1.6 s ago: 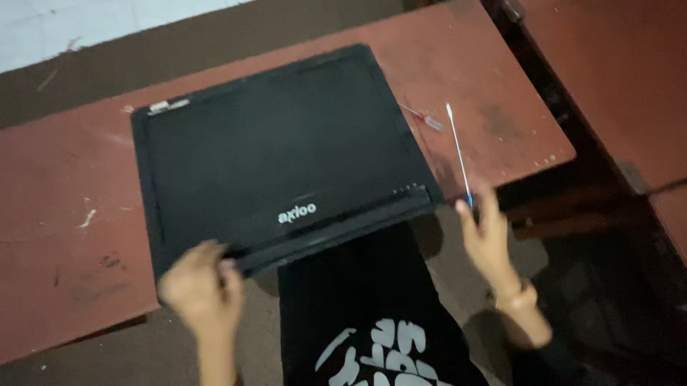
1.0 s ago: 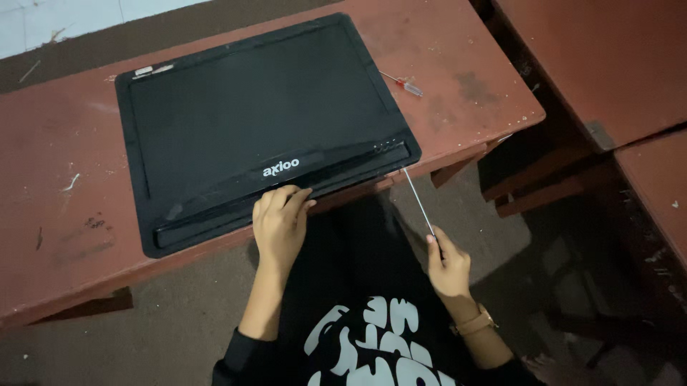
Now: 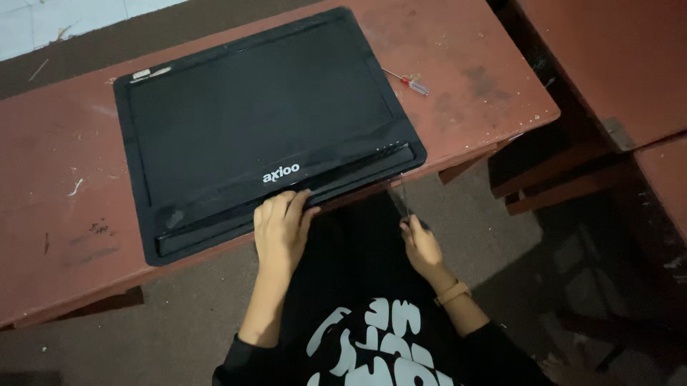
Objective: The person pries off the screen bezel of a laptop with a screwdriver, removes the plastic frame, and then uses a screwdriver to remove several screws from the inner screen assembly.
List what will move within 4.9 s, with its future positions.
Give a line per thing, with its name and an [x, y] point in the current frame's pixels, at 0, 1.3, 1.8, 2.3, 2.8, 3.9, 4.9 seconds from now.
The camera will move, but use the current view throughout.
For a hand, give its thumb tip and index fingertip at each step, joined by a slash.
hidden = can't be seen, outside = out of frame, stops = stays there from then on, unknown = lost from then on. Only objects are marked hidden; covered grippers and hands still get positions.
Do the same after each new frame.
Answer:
black plastic Axioo screen bezel: [281, 174] [280, 172] [282, 172] [300, 168] [305, 163] stops
blue-handled screwdriver: [408, 211] [367, 228] [364, 223] [369, 231] [352, 236] [342, 238] [298, 269]
left hand: [316, 210]/[306, 194] [317, 203]/[308, 195] [263, 229]/[252, 220] [292, 222]/[284, 217] [306, 218]/[294, 214] [256, 257]/[246, 252] [219, 286]/[218, 270]
right hand: [398, 227]/[405, 222] [378, 255]/[375, 232] [372, 246]/[366, 223] [384, 264]/[372, 234] [372, 270]/[357, 241] [365, 262]/[342, 234] [321, 285]/[298, 269]

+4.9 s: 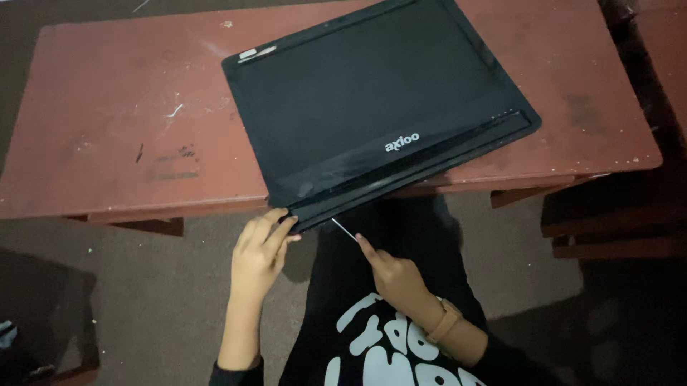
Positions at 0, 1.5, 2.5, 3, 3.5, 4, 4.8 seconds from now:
black plastic Axioo screen bezel: [401, 143] [449, 142] [449, 142] [476, 133] [473, 122] [419, 79] [422, 94]
laptop LCD screen assembly: [374, 105] [393, 125] [394, 124] [407, 124] [404, 120] [366, 112] [368, 130]
blue-handled screwdriver: [356, 240] [444, 290] [428, 288] [501, 283] [499, 216] [489, 129] [383, 272]
left hand: [288, 232]/[293, 217] [386, 263]/[394, 256] [390, 270]/[392, 253] [462, 287]/[468, 255] [283, 164]/[276, 171] [315, 235]/[286, 234] [320, 260]/[326, 233]
right hand: [373, 261]/[358, 240] [467, 320]/[450, 289] [446, 312]/[434, 288] [503, 304]/[498, 281] [472, 222]/[472, 226] [483, 154]/[484, 148] [406, 297]/[388, 274]

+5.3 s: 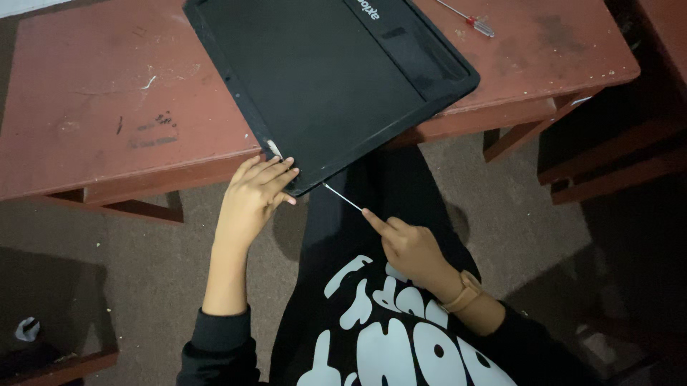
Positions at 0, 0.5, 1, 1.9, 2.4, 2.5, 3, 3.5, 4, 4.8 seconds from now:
blue-handled screwdriver: [361, 210] [357, 213] [359, 212] [359, 212] [350, 212] [345, 207] [343, 207] [366, 195] [369, 196] [362, 186]
left hand: [295, 197]/[298, 172] [297, 199]/[299, 172] [296, 199]/[298, 173] [296, 199]/[298, 173] [308, 199]/[303, 174] [305, 195]/[301, 173] [311, 189]/[308, 165] stops
right hand: [385, 235]/[367, 211] [382, 237]/[362, 213] [383, 235]/[362, 211] [384, 236]/[365, 212] [371, 236]/[354, 214] [365, 230]/[346, 206] [363, 227]/[345, 206] [385, 223]/[370, 198] [388, 221]/[373, 197] [383, 207]/[363, 184]

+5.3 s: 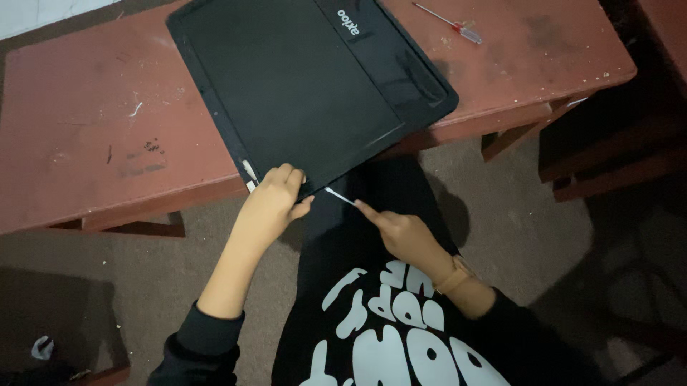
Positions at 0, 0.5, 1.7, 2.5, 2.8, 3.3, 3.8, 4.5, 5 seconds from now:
black plastic Axioo screen bezel: [348, 23] [347, 22] [344, 22] [340, 32] [340, 29] [340, 41] [333, 87] [299, 126] [290, 144]
laptop LCD screen assembly: [306, 70] [306, 68] [303, 78] [289, 83] [289, 83] [285, 83] [273, 101] [247, 102] [267, 95]
blue-handled screwdriver: [354, 204] [366, 199] [462, 53] [423, 84] [425, 72] [420, 105] [406, 65] [387, 10] [442, 60]
left hand: [306, 204]/[301, 185] [310, 201]/[298, 188] [245, 174]/[216, 160] [225, 172]/[199, 157] [220, 172]/[197, 157] [204, 166]/[185, 150] [166, 149]/[152, 135] [173, 184]/[153, 193] [154, 153]/[141, 134]
right hand: [380, 222]/[356, 203] [383, 222]/[368, 199] [440, 59]/[459, 72] [421, 110]/[437, 120] [422, 108]/[432, 110] [412, 138]/[420, 137] [354, 231]/[351, 223] [379, 36]/[401, 39] [431, 99]/[451, 108]

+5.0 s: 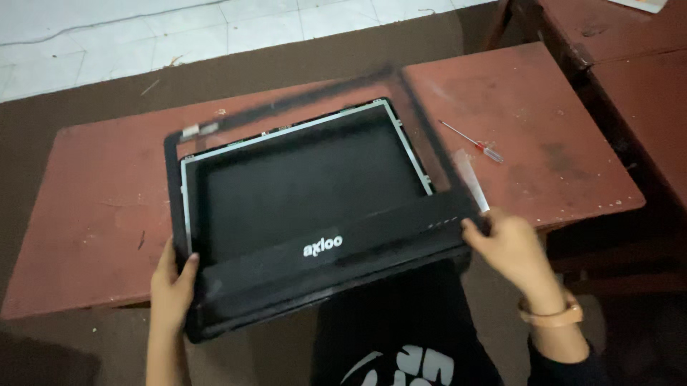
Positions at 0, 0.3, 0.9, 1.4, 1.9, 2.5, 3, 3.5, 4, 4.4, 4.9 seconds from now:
black plastic Axioo screen bezel: [323, 247] [328, 250] [352, 283] [504, 189] [599, 84] [590, 115] [574, 118] [559, 121] stops
blue-handled screwdriver: [476, 191] [495, 202] hidden hidden outside outside [663, 185] [653, 193] [454, 203] [447, 182] [330, 239]
left hand: [193, 254]/[181, 232] [188, 250]/[176, 224] [188, 249]/[148, 217] [264, 57]/[322, 65] [366, 43]/[362, 39] [433, 80]/[429, 67] [443, 112]/[433, 88] [422, 298]/[445, 269] [188, 294]/[185, 311] [204, 308]/[219, 319] [363, 348]/[345, 340]
right hand: [465, 225]/[483, 233] [487, 238]/[490, 243] [528, 299]/[541, 316] outside outside outside [653, 212]/[672, 189] [640, 228]/[674, 193] [454, 227]/[448, 212] [458, 205]/[447, 194] [362, 246]/[345, 219]

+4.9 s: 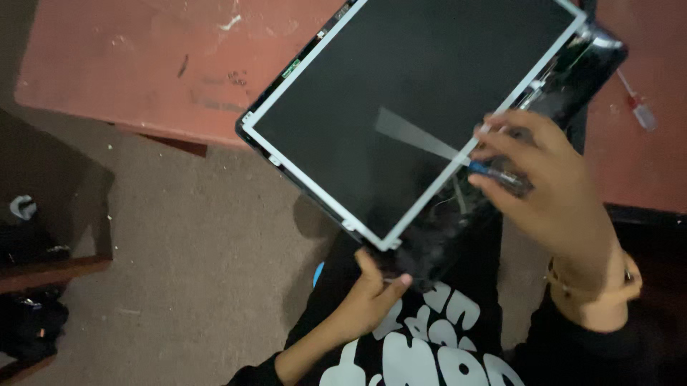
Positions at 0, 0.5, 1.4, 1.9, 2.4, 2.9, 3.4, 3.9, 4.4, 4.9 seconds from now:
laptop LCD screen assembly: [424, 102] [423, 116] [416, 113] [412, 111] [412, 113] [419, 113] [419, 114] [420, 115] stops
blue-handled screwdriver: [462, 159] [502, 234] outside outside outside stops
small red and clear screwdriver: [634, 102] [634, 102] [634, 102] [639, 106] outside [597, 218] [476, 258] [466, 254] [452, 266] [436, 272]
left hand: [406, 276]/[384, 259] [362, 241]/[358, 225] [362, 239]/[355, 204] [357, 241]/[344, 212] [355, 242]/[348, 217] [361, 239]/[358, 210] [360, 239]/[354, 208] [363, 239]/[356, 207] [363, 241]/[358, 210] [364, 242]/[364, 219]
right hand: [478, 178]/[476, 137] [555, 235]/[572, 202] outside [641, 133]/[664, 113] outside [655, 230]/outside [507, 264]/[519, 235] [495, 260]/[503, 232] [438, 279]/[445, 256] [464, 290]/[444, 289]

